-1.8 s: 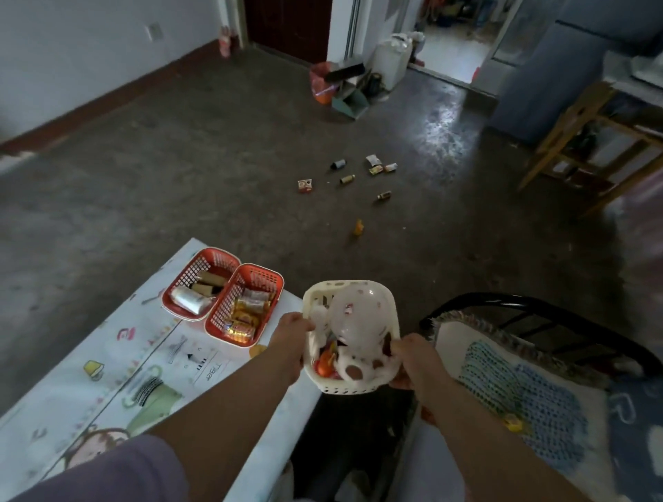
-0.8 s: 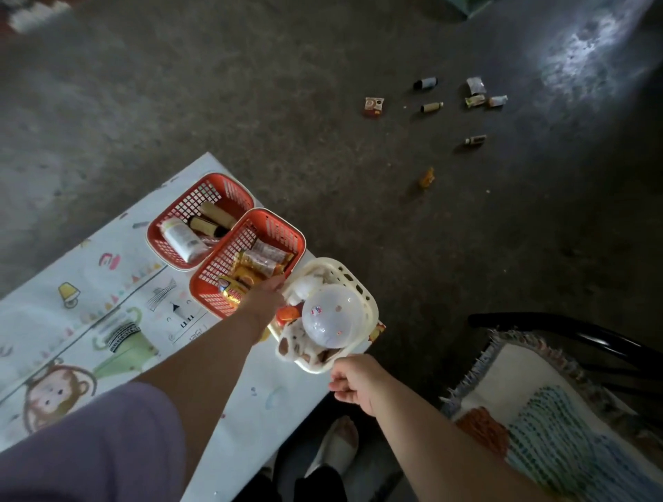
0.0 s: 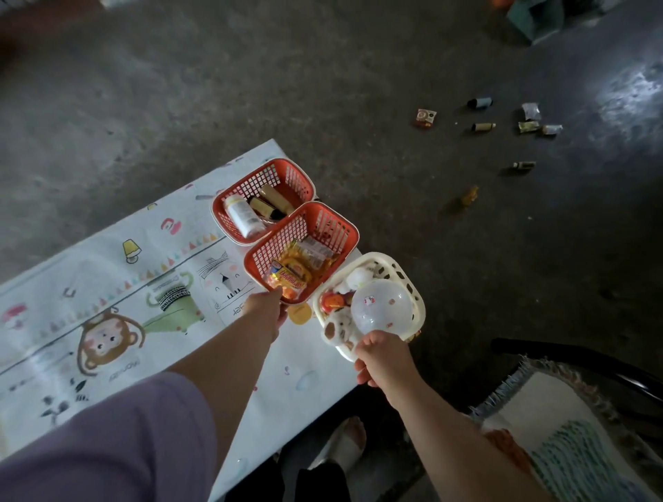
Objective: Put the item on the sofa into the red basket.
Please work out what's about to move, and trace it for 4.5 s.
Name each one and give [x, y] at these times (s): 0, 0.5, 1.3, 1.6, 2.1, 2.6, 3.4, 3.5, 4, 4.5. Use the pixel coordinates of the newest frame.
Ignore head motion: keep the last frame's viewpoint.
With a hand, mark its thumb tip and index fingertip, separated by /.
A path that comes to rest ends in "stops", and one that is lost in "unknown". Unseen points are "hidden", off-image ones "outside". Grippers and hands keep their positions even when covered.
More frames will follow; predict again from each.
white basket with toys: [368, 306] [380, 302] [367, 289] [363, 285] [363, 285] hidden hidden hidden hidden hidden
red basket with snacks: [302, 252] [268, 280] [431, 368] outside outside outside outside outside outside outside
yellow wrapped cake: outside outside outside outside outside outside [534, 482] [546, 489] outside outside
left hand: [283, 291]/[283, 295] [248, 326]/[248, 319] [339, 386]/[342, 378] outside/[471, 499] outside outside outside outside outside outside
right hand: [357, 347]/[355, 352] [318, 337]/[314, 342] [542, 492]/[537, 486] outside outside outside outside outside outside outside

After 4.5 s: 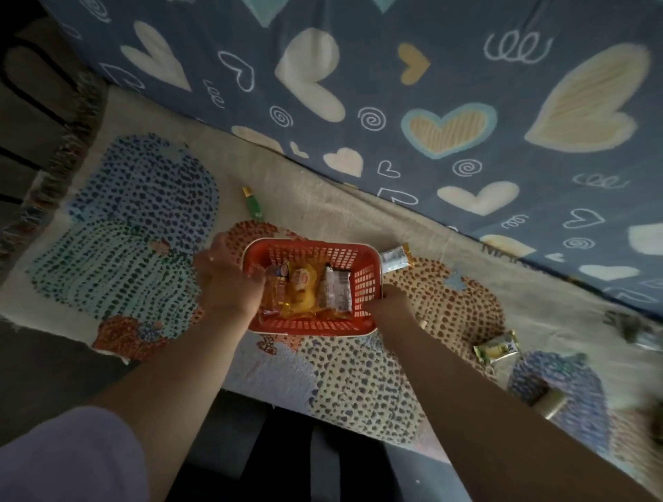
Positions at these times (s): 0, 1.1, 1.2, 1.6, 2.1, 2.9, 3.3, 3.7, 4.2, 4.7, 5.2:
red basket with snacks: [312, 287] [357, 284] [361, 284] [413, 292] [477, 310] [575, 328] [609, 323] [603, 325] [625, 342] [642, 382] outside
yellow and white snack packet: [497, 348] [497, 348] [497, 348] [497, 344] [568, 307] outside stops
silver and green snack packet: [642, 333] [642, 333] [642, 333] [642, 333] [642, 333] [642, 333] [652, 341] outside [634, 332] [625, 372] outside
left hand: [261, 272]/[231, 245] [311, 304]/[316, 300] [316, 303]/[316, 295] [365, 299]/[373, 302] [434, 308]/[442, 305] [538, 320]/[535, 317] [568, 309]/[578, 311] [569, 318]/[573, 312] [593, 327]/[587, 323] [595, 363]/[585, 346] [646, 406]/outside
right hand: [366, 304]/[362, 299] [417, 248]/[423, 237] [455, 256]/[458, 254] [465, 360]/[483, 340] [537, 331]/[537, 310] [632, 371]/[649, 354] [623, 340]/[631, 321] outside [625, 380]/[617, 348] [641, 413]/[625, 369] outside

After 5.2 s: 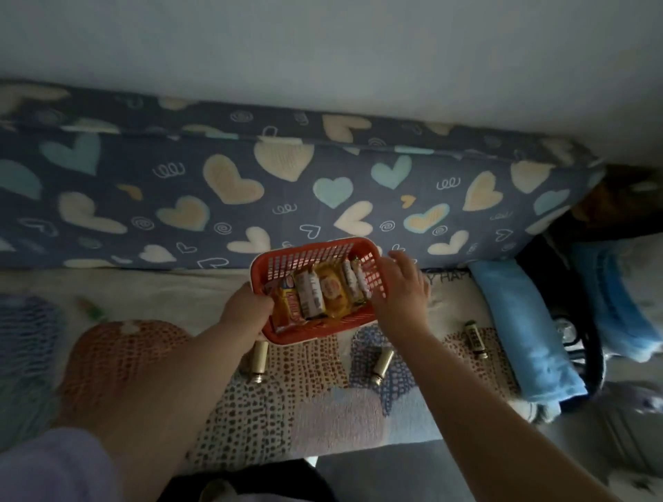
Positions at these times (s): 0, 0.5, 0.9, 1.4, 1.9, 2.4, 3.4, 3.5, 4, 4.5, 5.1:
red basket with snacks: [319, 290] [212, 278] [52, 350] outside hidden hidden hidden hidden hidden outside outside
left hand: [268, 307]/[276, 295] [105, 321]/[118, 289] outside outside unknown
right hand: [375, 286]/[376, 259] [178, 343]/[149, 303] [39, 454]/outside outside unknown

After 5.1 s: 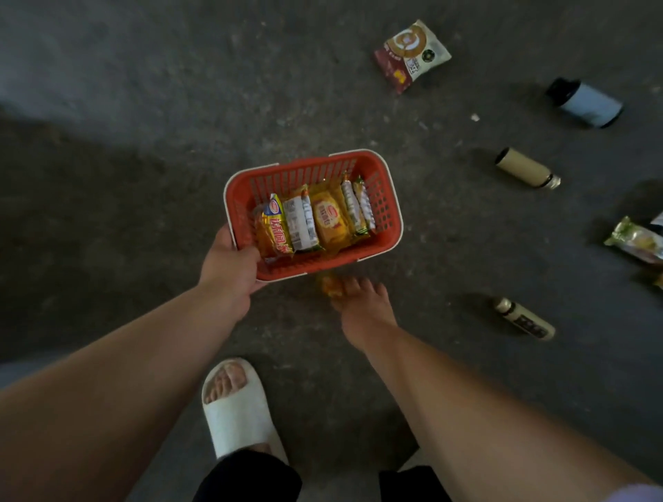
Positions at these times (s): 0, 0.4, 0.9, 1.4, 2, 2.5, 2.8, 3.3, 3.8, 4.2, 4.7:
red basket with snacks: [313, 215] [377, 184] [514, 154] [628, 193] [625, 230] [602, 220] [597, 220] [598, 221] [592, 220] [590, 218] [601, 215]
yellow wrapped cake: [331, 287] [500, 170] [456, 147] [553, 167] [585, 207] stops
white and orange snack packet: outside outside outside outside outside [638, 266] [633, 260] [554, 216] [461, 164] [375, 116] [375, 116]
green and yellow snack packet: [636, 240] [636, 240] [636, 240] [636, 240] [636, 240] [644, 240] [642, 243] [652, 217] [605, 205] [347, 129] [347, 129]
silver snack bag: outside outside outside outside outside outside outside outside outside outside [661, 164]
left hand: [255, 254]/[255, 223] [317, 222]/[316, 189] [442, 174]/[454, 136] [543, 192]/[566, 168] [570, 224]/[572, 197] [549, 220]/[544, 189] [545, 219]/[535, 188] [547, 220]/[538, 188] [546, 219]/[534, 189] [536, 220]/[526, 186] [536, 210]/[554, 188]
right hand: [345, 309]/[330, 286] [475, 210]/[470, 183] [456, 167]/[453, 117] [558, 179]/[569, 140] outside [634, 276]/[646, 238] [621, 272]/[649, 240] [645, 228]/outside [648, 208]/outside [642, 228]/[649, 207] [642, 206]/[654, 170]

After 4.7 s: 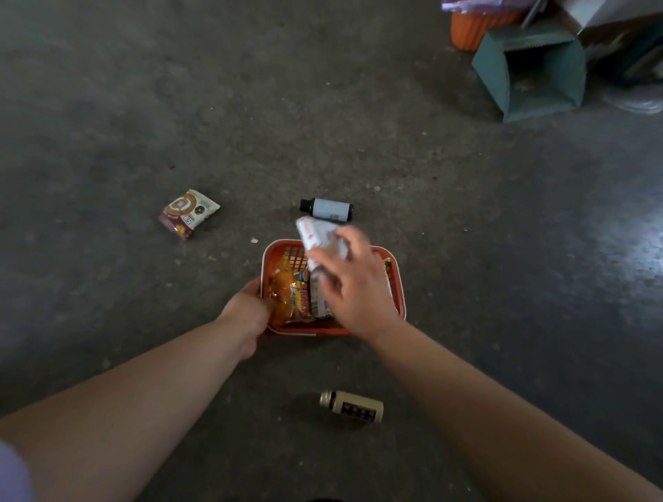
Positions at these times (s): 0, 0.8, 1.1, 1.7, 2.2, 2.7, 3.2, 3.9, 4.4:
red basket with snacks: [333, 288] [150, 273] [93, 306] [76, 313] [86, 313] [92, 306] [96, 300] [136, 277] [160, 253]
silver snack bag: [322, 242] [39, 323] stops
cream and maroon snack bag: [189, 212] [189, 212] [189, 212] [189, 212] [188, 206] [199, 255] [193, 226] [170, 289] hidden
left hand: [277, 302]/[284, 279] [90, 317]/[90, 293] [21, 365]/[20, 335] [4, 375]/[2, 343] [20, 373]/[13, 347] [33, 369]/[31, 337] [37, 362]/[35, 333] [79, 326]/[76, 298] [107, 291]/[108, 268]
right hand: [321, 276]/[310, 249] [190, 203]/[179, 197] [184, 250]/[169, 236] [195, 249]/[189, 225] [198, 244]/[179, 221] [196, 256]/[206, 236] [195, 231]/[201, 220] [150, 288]/[120, 267] [153, 317]/[136, 255]

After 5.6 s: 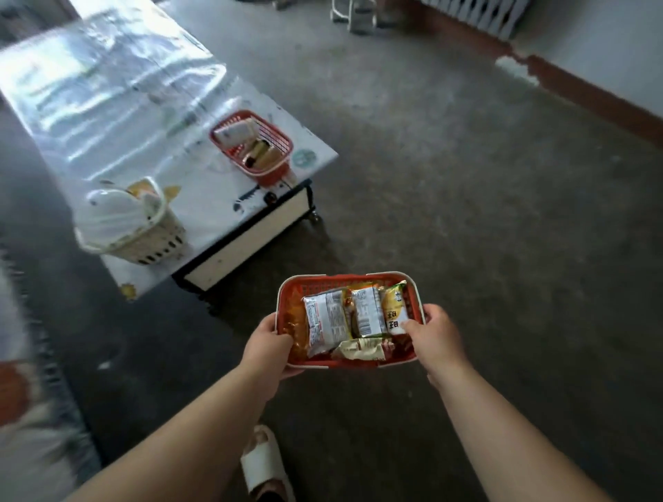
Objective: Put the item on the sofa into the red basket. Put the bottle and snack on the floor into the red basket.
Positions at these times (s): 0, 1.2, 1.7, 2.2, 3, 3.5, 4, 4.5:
red basket with snacks: [350, 320] [176, 122] [172, 145] [192, 137] [192, 137] [192, 137] hidden hidden
red basket with bottles: [252, 147] [252, 147] [252, 147] [252, 147] [275, 155] [347, 200] [462, 349] [550, 468]
left hand: [292, 339]/[292, 314] [114, 169]/[118, 160] [105, 132]/[109, 124] [167, 115]/[173, 110] [245, 127]/[246, 117] [328, 156]/[330, 164] [444, 291]/[439, 285] [537, 404]/[528, 390]
right hand: [406, 317]/[407, 310] [222, 159]/[228, 158] [202, 191]/[211, 188] [238, 173]/[243, 182] [283, 171]/[291, 179] [354, 233]/[359, 230] [484, 422]/[488, 423] outside

